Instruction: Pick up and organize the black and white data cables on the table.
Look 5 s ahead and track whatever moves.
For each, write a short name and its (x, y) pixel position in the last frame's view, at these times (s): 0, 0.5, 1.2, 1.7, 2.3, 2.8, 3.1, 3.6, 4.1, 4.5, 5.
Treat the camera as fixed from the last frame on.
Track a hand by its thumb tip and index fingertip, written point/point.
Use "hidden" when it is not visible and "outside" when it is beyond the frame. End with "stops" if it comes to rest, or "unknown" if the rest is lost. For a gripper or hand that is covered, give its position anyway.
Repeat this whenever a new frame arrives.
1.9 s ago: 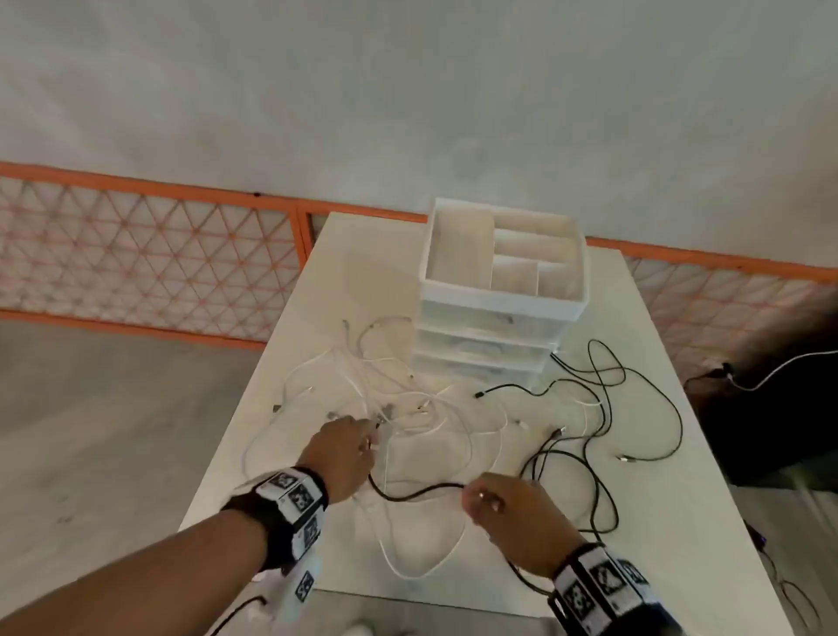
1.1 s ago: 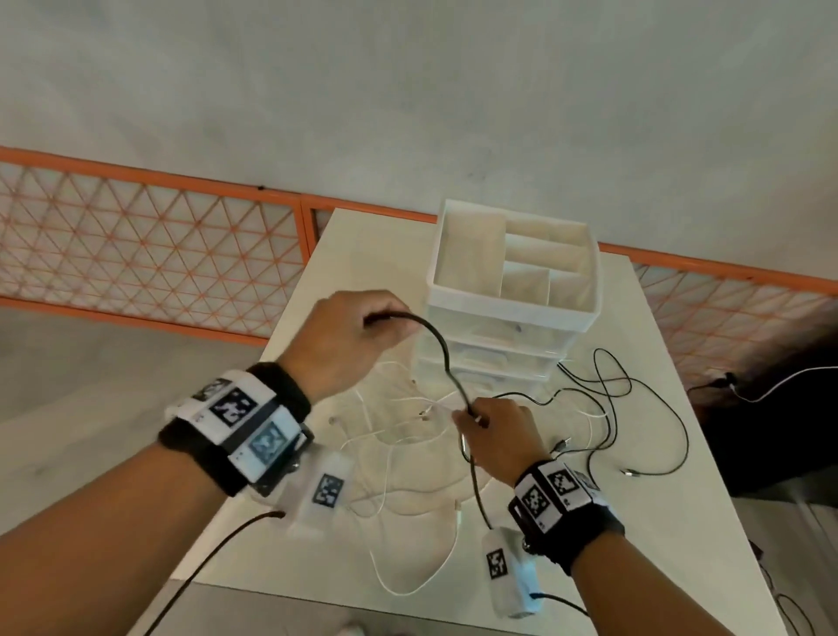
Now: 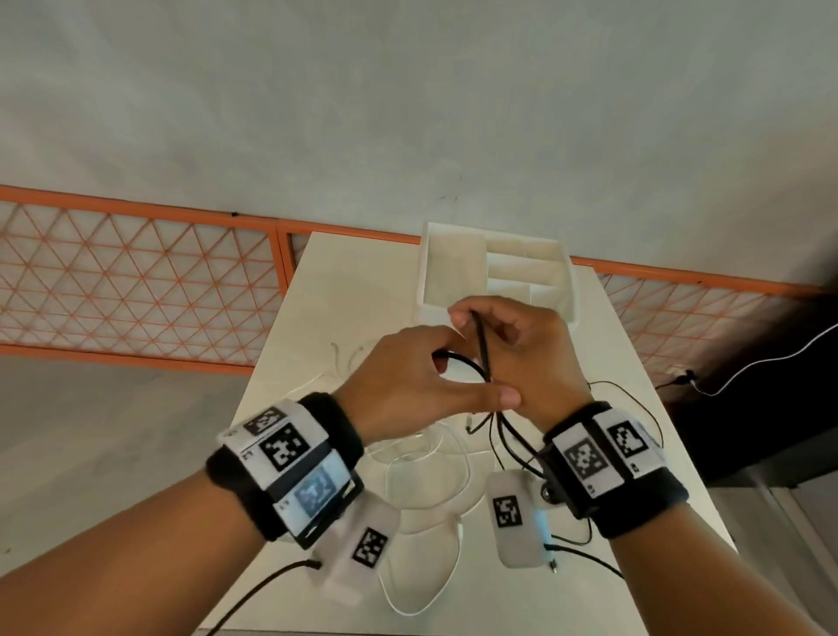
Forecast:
black data cable: (487, 374) (419, 297) (342, 287) (336, 271) (367, 341) (341, 360) (379, 358) (407, 333) (344, 367) (342, 369) (362, 376)
thin white data cable: hidden hidden hidden hidden hidden (446, 409) (473, 334) (459, 329) (442, 361) (358, 279) (414, 346)
left hand: (510, 389)/(493, 368) (336, 253)/(342, 252) (280, 314)/(291, 326) (338, 311)/(353, 308) (340, 365)/(345, 380) (366, 405)/(356, 427) (358, 335)/(359, 359) (410, 335)/(405, 354) (371, 411)/(384, 424) (352, 403)/(366, 443) (317, 473)/(322, 498)
right hand: (466, 323)/(453, 319) (534, 409)/(545, 435) (389, 409)/(394, 392) (433, 440)/(432, 417) (338, 542)/(362, 537) (444, 341)/(432, 355) (542, 333)/(532, 355) (500, 335)/(487, 335) (482, 325)/(465, 309) (409, 269)/(398, 227) (393, 271)/(357, 250)

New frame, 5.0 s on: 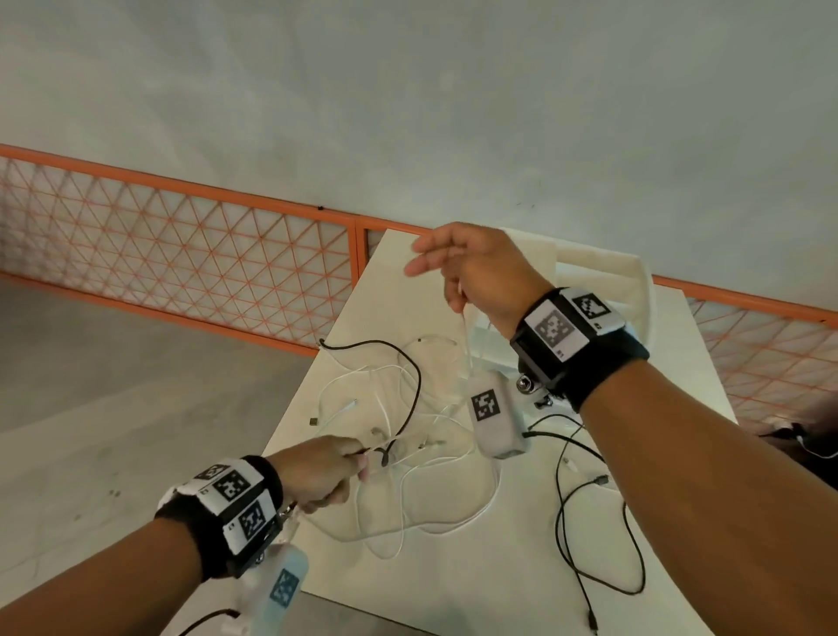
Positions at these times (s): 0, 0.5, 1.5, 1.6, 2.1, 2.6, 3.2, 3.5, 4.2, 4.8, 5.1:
black data cable: (414, 370) (288, 333) (315, 272) (324, 274) (384, 292) (382, 259) (440, 288) (410, 324) (394, 373) (424, 316) (419, 325)
thin white data cable: (466, 348) (366, 346) (336, 296) (348, 298) (373, 273) (374, 273) (410, 342) (398, 362) hidden hidden hidden
white data cables: (419, 466) (419, 466) (419, 466) (419, 466) (419, 466) (419, 466) (419, 466) (435, 461) (543, 377) (512, 320) (531, 292)
left hand: (361, 455)/(363, 479) (250, 308)/(269, 311) (300, 217)/(325, 228) (304, 213)/(329, 225) (305, 215)/(325, 255) (315, 330)/(335, 336) (371, 355)/(381, 364) (389, 389)/(385, 397) (538, 408)/(520, 380) (438, 314)/(433, 343) (442, 335)/(444, 348)
right hand: (454, 270)/(422, 247) (448, 343)/(456, 352) (395, 304)/(403, 291) (407, 257)/(418, 238) (390, 340)/(387, 350) (420, 238)/(415, 166) (437, 477)/(411, 462) (431, 521)/(412, 525) (531, 349)/(518, 353) (615, 353)/(601, 376) (550, 364)/(539, 376)

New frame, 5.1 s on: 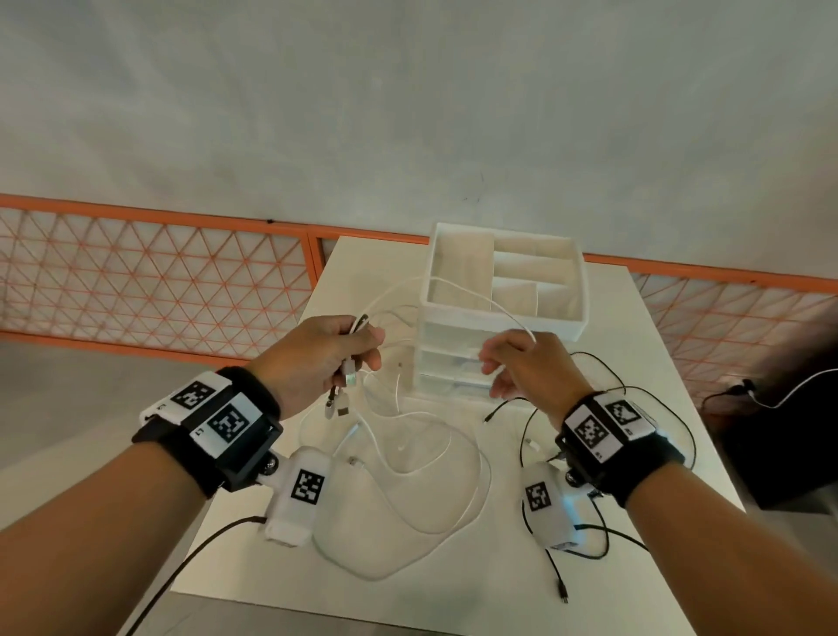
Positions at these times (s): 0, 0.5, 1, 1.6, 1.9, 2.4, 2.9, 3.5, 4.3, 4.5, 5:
black data cable: (357, 325) (314, 336) (273, 335) (285, 277) (253, 234) (251, 255) (243, 267) (307, 264) (251, 244) (317, 290) (385, 363)
white data cables: (439, 281) (354, 297) (276, 191) (286, 197) (291, 219) (272, 250) (242, 259) (285, 246) (341, 243) (349, 231) (432, 313)
left hand: (381, 333)/(385, 345) (320, 308)/(289, 325) (299, 330)/(304, 348) (301, 275)/(320, 293) (275, 242)/(283, 248) (264, 261)/(276, 259) (265, 272)/(283, 271) (351, 288)/(351, 278) (281, 255)/(296, 254) (368, 309)/(364, 300) (413, 376)/(393, 391)
right hand: (490, 349)/(482, 362) (436, 300)/(434, 311) (381, 211)/(376, 247) (396, 323)/(400, 302) (413, 416)/(416, 405) (382, 442)/(383, 435) (323, 457)/(332, 431) (348, 270)/(341, 282) (487, 379)/(482, 399) (438, 310)/(430, 321) (522, 232)/(496, 234)

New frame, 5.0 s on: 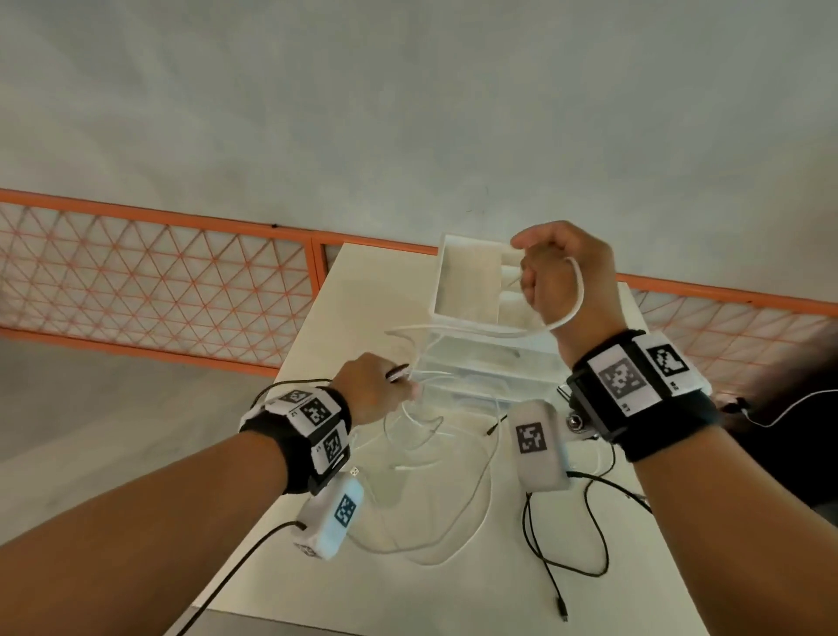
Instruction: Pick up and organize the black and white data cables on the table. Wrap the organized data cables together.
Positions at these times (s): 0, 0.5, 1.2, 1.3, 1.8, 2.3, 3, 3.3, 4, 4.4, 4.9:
black data cable: (393, 374) (358, 278) (401, 283) (433, 344) (317, 377) (257, 279) (287, 302) (332, 285) (326, 320) (291, 344) (257, 359)
white data cables: (458, 330) (464, 248) (408, 311) (432, 340) (436, 306) (329, 261) (312, 288) (323, 261) (330, 356) (336, 354) (330, 283)
thick white data cable: (399, 548) (399, 548) (399, 548) (399, 548) (399, 548) (399, 548) (399, 548) (399, 548) (399, 548) (406, 542) (412, 364)
left hand: (421, 387)/(400, 402) (385, 230)/(381, 239) (436, 307)/(439, 295) (470, 358)/(469, 351) (372, 434)/(362, 449) (263, 210)/(279, 229) (297, 236)/(302, 269) (273, 206)/(274, 252) (287, 359)/(294, 375) (309, 351)/(310, 364) (284, 266)/(291, 280)
right hand: (537, 249)/(511, 251) (596, 365)/(571, 347) (495, 290)/(505, 288) (474, 266)/(482, 259) (504, 174)/(522, 150) (404, 173)/(389, 164) (320, 277)/(304, 211) (327, 332)/(340, 341) (387, 403)/(373, 365) (439, 512)/(434, 508) (434, 259)/(433, 287)

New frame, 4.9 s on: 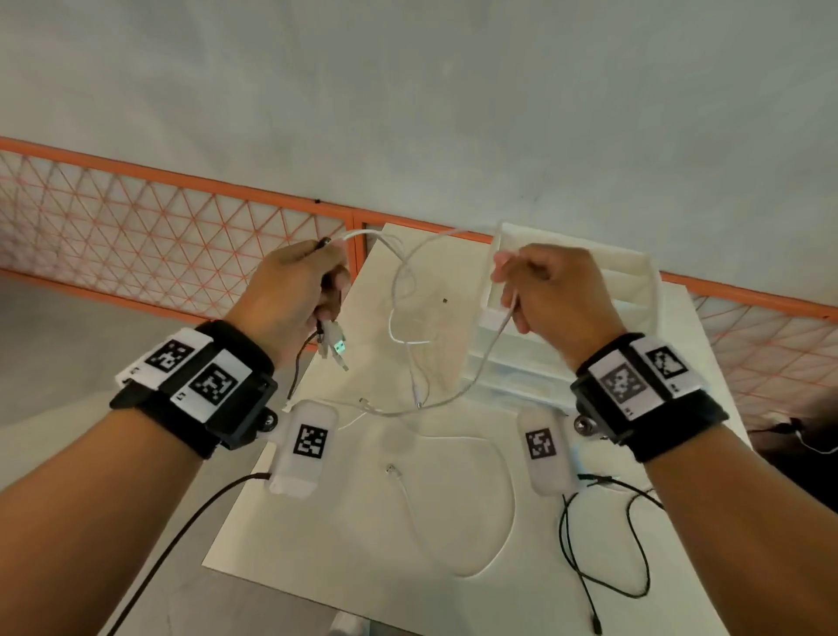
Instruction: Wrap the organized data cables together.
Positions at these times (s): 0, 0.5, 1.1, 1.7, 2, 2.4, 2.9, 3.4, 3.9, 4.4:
black data cable: (308, 344) (405, 333) (324, 347) (353, 356) (361, 314) (353, 324) (364, 349) (368, 246) (397, 244) (403, 296)
white data cables: (386, 269) (446, 352) (362, 346) (380, 360) (397, 355) (397, 355) (382, 316) (377, 270) (399, 276) (373, 322)
thick white data cable: (478, 367) (479, 263) (392, 215) (347, 336) (379, 317) (409, 266) hidden hidden hidden hidden
left hand: (341, 247)/(348, 263) (438, 348)/(420, 361) (329, 321)/(316, 339) (376, 325)/(360, 336) (391, 329)/(371, 345) (377, 331)/(365, 353) (375, 301)/(370, 326) (303, 251)/(307, 296) (326, 284)/(324, 331) (321, 336)/(326, 357)
right hand: (501, 250)/(496, 281) (536, 166)/(538, 166) (499, 62)/(489, 31) (369, 306)/(346, 273) (398, 298)/(379, 301) (476, 236)/(448, 235) (354, 339)/(364, 340) (419, 245)/(412, 249) (429, 219)/(433, 196) (414, 329)/(402, 312)

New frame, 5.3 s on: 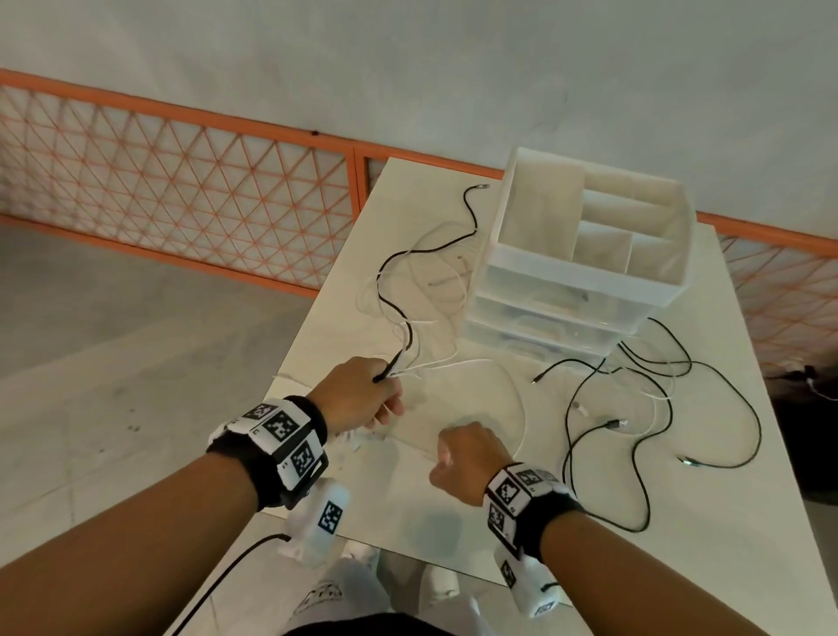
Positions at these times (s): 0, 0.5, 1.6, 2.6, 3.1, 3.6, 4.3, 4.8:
black data cable: (389, 269) (426, 260) (416, 253) (435, 285) (484, 300) (493, 233) (454, 250) (429, 257)
white data cables: (419, 315) (438, 297) (413, 287) (462, 324) (514, 317) (474, 289) (426, 303) (392, 303)
white data cable: (504, 380) (485, 326) (488, 302) (671, 417) (697, 432) (751, 465) (550, 398) (456, 389)
black data cable: (636, 466) hidden hidden (665, 455) (574, 391) (563, 318) (558, 311) (450, 334)
left hand: (391, 384)/(395, 397) (440, 326)/(432, 354) (371, 312)/(373, 331) (485, 376)/(487, 393) (543, 349)/(551, 370) (496, 303)/(490, 335) (389, 274)/(393, 296) (323, 301)/(335, 323)
right hand: (436, 470)/(439, 465) (449, 334)/(458, 327) (484, 315)/(468, 300) (579, 485)/(576, 484) (562, 367)/(558, 387) (559, 333)/(559, 346) (658, 246)/(634, 286) (473, 285)/(496, 322)

